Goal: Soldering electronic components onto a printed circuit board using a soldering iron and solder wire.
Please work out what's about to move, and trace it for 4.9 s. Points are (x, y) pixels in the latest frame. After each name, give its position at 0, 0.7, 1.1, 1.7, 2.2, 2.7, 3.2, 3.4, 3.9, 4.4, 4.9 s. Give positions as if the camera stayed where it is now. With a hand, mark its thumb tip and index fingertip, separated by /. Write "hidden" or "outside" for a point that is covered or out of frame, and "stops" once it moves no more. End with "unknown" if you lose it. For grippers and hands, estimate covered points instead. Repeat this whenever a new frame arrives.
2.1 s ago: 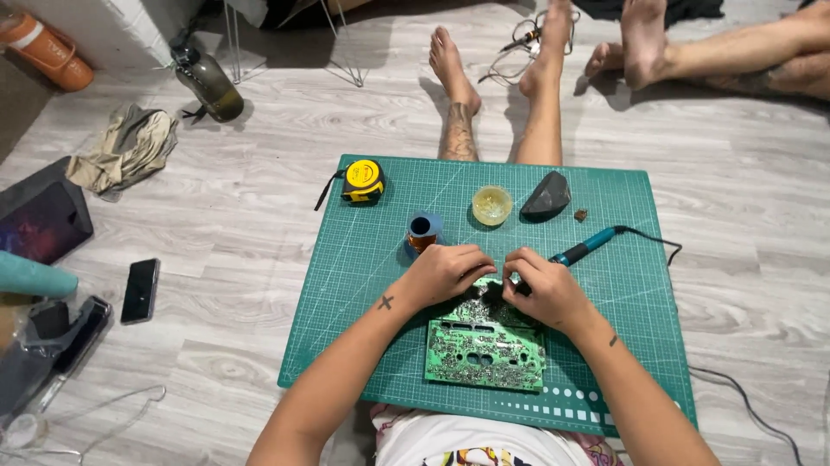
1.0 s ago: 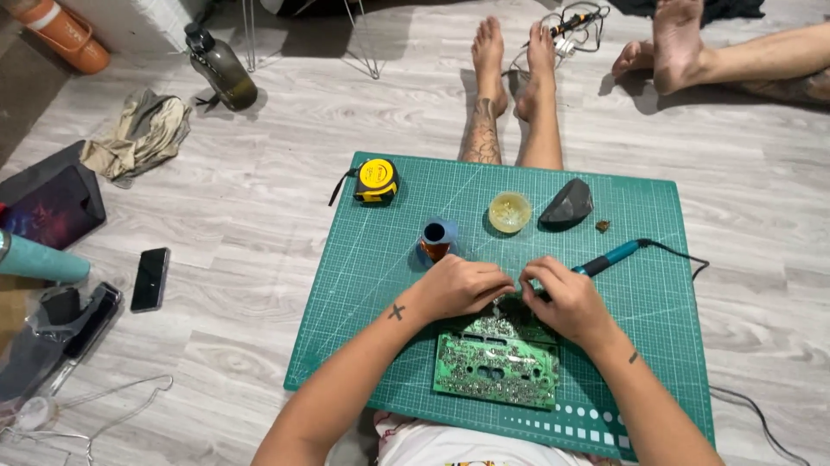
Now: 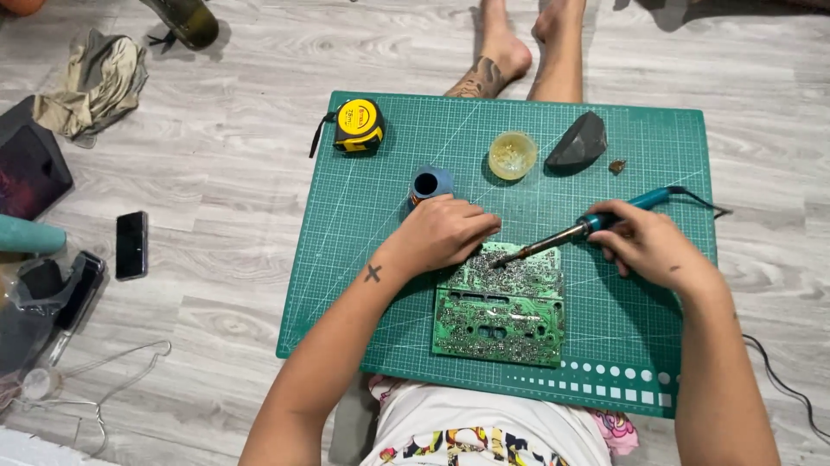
teal and black soldering iron: (590, 225) (643, 200) (638, 221) stops
left hand: (491, 229)/(490, 224) (484, 260)/(481, 256) (485, 251)/(475, 250) (482, 256)/(475, 253) (482, 263)/(479, 262) (496, 262)/(495, 260) (506, 256)/(502, 253) (499, 254)/(498, 250) (491, 256)/(489, 254) (502, 255)/(501, 252) (502, 251)/(501, 249)
right hand: (596, 240)/(589, 217) (646, 191)/(660, 181) (607, 211)/(601, 215) (605, 216)/(599, 222) (603, 215)/(597, 221) (602, 216)/(597, 223) (600, 217)/(596, 224) (605, 216)/(600, 224) stops

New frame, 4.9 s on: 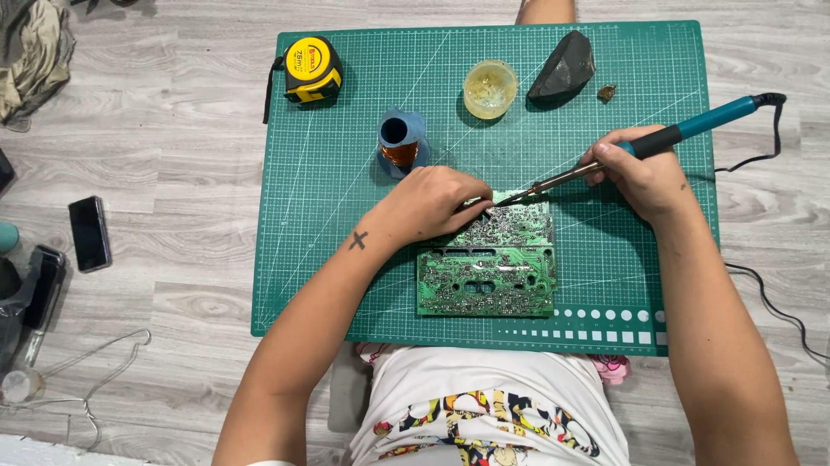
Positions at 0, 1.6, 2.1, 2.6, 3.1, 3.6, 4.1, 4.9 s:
left hand: (483, 200)/(482, 198) (414, 367)/(410, 384) unknown
right hand: (597, 148)/(591, 154) (692, 260)/(690, 208) unknown

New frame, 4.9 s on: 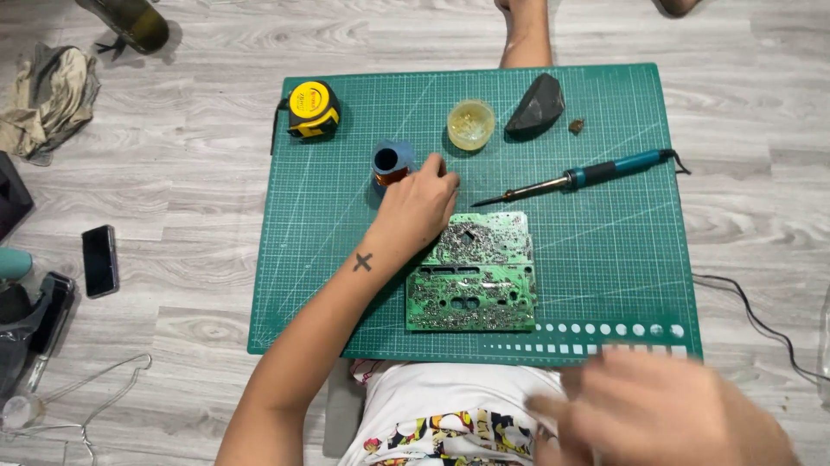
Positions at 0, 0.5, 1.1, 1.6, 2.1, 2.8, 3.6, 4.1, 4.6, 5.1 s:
teal and black soldering iron: (575, 179) (575, 179) (575, 179) (575, 179) (570, 179) (594, 156) (603, 172) (592, 178) stops
left hand: (450, 189)/(443, 185) (454, 180)/(465, 177) (465, 178)/(474, 175) (398, 161)/(406, 155) (178, 215)/(177, 218) (430, 209)/(428, 195) (456, 210)/(460, 210) (449, 225)/(454, 222) (450, 231)/(459, 228) (450, 227)/(455, 222)

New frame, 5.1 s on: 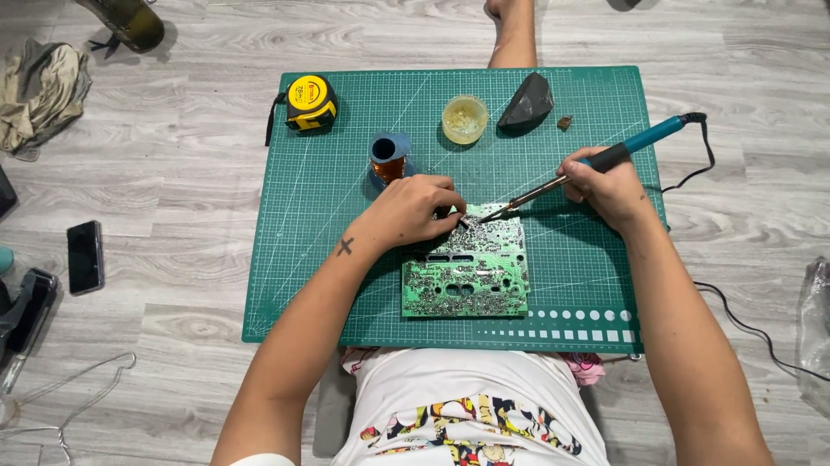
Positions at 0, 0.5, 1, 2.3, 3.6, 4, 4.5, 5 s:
teal and black soldering iron: (586, 167) (587, 168) (582, 161) (554, 169) (537, 170) stops
left hand: (454, 213)/(459, 209) (456, 217)/(465, 213) (462, 219)/(467, 214) (458, 209)/(463, 202) (475, 216)/(484, 204) (473, 216)/(481, 207) (473, 213)/(475, 204) (460, 200)/(456, 196)
right hand: (566, 165)/(562, 167) (567, 163)/(563, 167) (563, 155)/(565, 148) (554, 164)/(553, 182) (493, 216)/(486, 214) (490, 223)/(490, 223) (488, 225)/(491, 224) (556, 193)/(546, 156)

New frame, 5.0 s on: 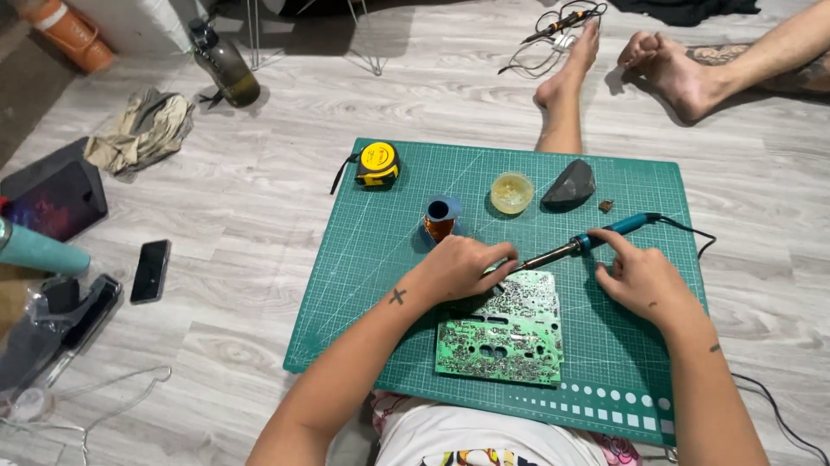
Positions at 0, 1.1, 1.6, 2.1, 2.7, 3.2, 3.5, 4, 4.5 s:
teal and black soldering iron: (581, 243) (637, 232) (620, 242) (573, 244) stops
left hand: (511, 263)/(508, 259) (498, 251)/(498, 248) (495, 264)/(491, 258) (502, 262)/(501, 259) (509, 276)/(513, 274) (508, 282)/(512, 282) (512, 278)/(513, 280) (512, 275)/(518, 279) (512, 273)/(517, 275)
right hand: (601, 268)/(592, 232) (655, 226)/(674, 221) (615, 236)/(608, 225) (584, 259)/(599, 286) (527, 277)/(526, 274) (526, 274)/(523, 276) (528, 270)/(525, 273) (532, 268)/(526, 274) (535, 271)/(536, 264)

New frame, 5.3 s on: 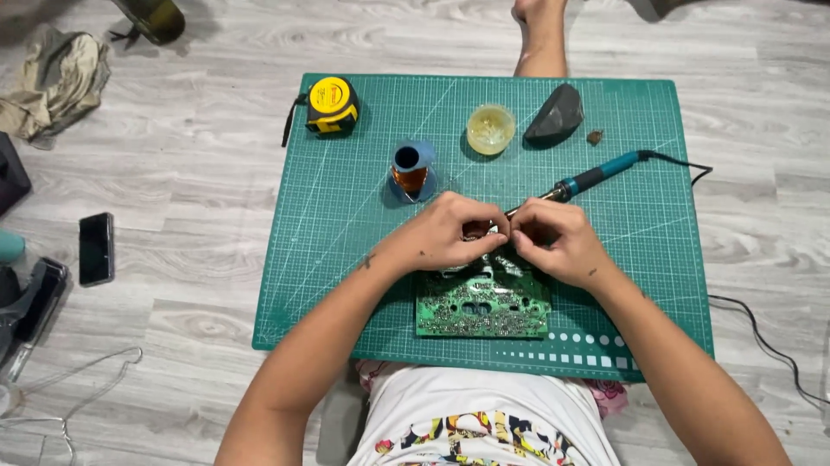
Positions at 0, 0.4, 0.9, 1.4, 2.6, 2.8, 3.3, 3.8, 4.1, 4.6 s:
teal and black soldering iron: (563, 190) (563, 190) (602, 170) (654, 167) (616, 200) (614, 200) (612, 206) (635, 201) (643, 199) (649, 198)
left hand: (497, 236)/(505, 237) (490, 230)/(495, 230) (486, 228)/(488, 226) (480, 232)/(481, 227) (473, 221)/(471, 216) (474, 219)/(472, 215) (472, 216)/(471, 212) (491, 239)/(492, 234) (504, 253)/(506, 247) (513, 254)/(514, 246)
right hand: (511, 232)/(512, 234) (581, 195)/(574, 175) (604, 187)/(603, 159) (666, 150)/(690, 157) (591, 197)/(589, 195) (591, 198)/(588, 196) (589, 196)/(584, 201) (611, 194)/(607, 204) (619, 190)/(614, 205) (623, 188)/(616, 203)

